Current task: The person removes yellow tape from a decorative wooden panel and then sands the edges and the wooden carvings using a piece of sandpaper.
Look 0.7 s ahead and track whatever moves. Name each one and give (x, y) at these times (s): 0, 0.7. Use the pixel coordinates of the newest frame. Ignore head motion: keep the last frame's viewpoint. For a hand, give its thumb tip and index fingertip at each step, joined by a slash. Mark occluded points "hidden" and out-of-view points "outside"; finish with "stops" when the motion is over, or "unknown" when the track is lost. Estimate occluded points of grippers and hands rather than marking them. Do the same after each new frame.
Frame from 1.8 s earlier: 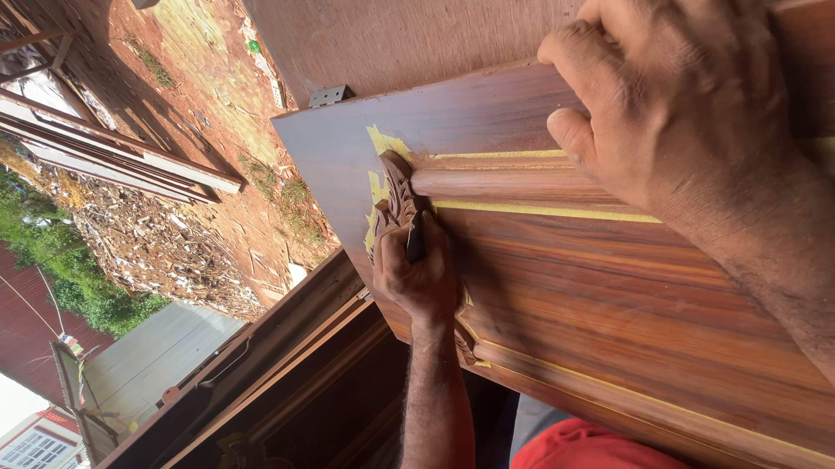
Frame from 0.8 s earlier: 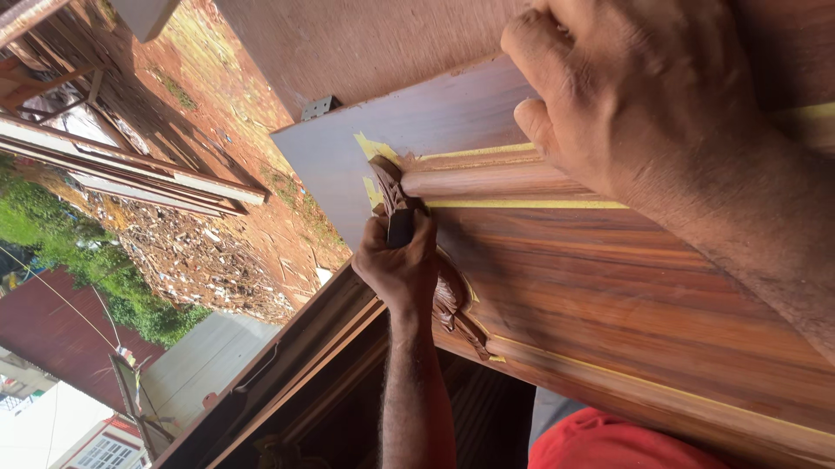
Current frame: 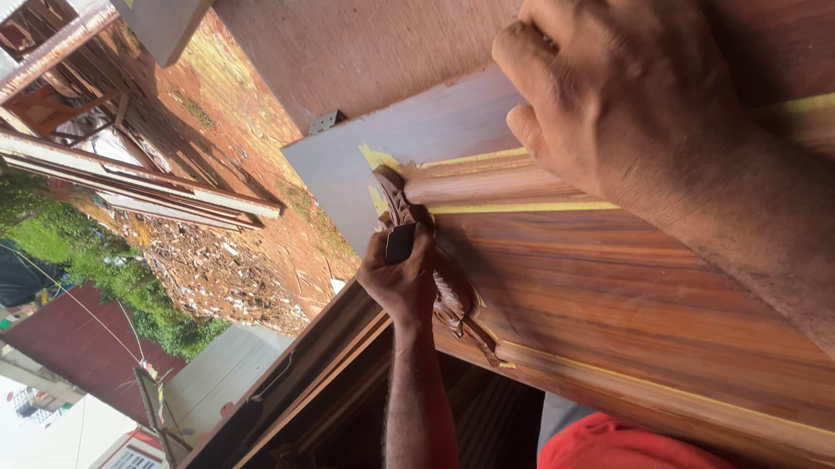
left hand: (420, 221)/(412, 223) (422, 220)/(410, 240)

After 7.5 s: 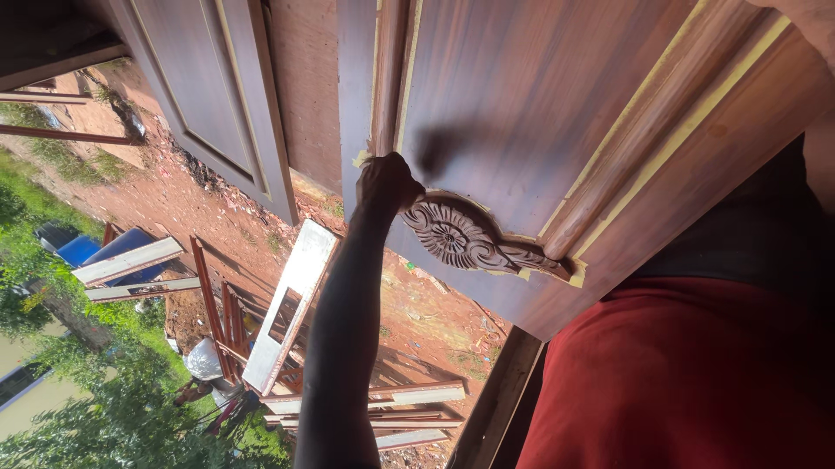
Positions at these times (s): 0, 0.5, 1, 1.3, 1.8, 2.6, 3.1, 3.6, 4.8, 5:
folded dark sandpaper piece: hidden hidden hidden hidden hidden (573, 274) (614, 310) (667, 337) (558, 287) (548, 278)
left hand: (416, 184)/(399, 177) (395, 163)/(393, 176) (413, 183)/(411, 181) (416, 183)/(407, 175) (495, 302)/(490, 306) (549, 293)/(540, 269) (602, 332)/(594, 294) (664, 391)/(616, 359) (553, 282)/(556, 282) (547, 276)/(544, 279)

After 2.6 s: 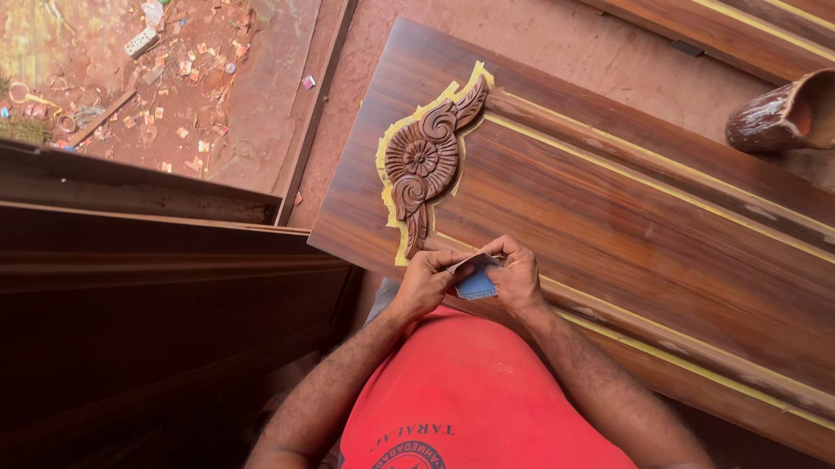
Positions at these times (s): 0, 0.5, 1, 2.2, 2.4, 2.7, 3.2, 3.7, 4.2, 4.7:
folded dark sandpaper piece: (475, 276) (462, 303) (422, 329) (405, 255) (413, 248) (408, 238) (400, 222) (382, 252) (404, 247) (400, 247)
left hand: (471, 268)/(480, 259) (450, 302)/(457, 289) (402, 343)/(409, 311) (411, 252)/(406, 253) (415, 247)/(411, 245) (422, 232)/(414, 228) (413, 219)/(409, 226) (393, 249)/(392, 254) (407, 250)/(404, 242) (403, 244)/(401, 239)
right hand: (483, 267)/(482, 254) (472, 290)/(468, 290) (434, 319)/(433, 303) (511, 250)/(510, 231) stops

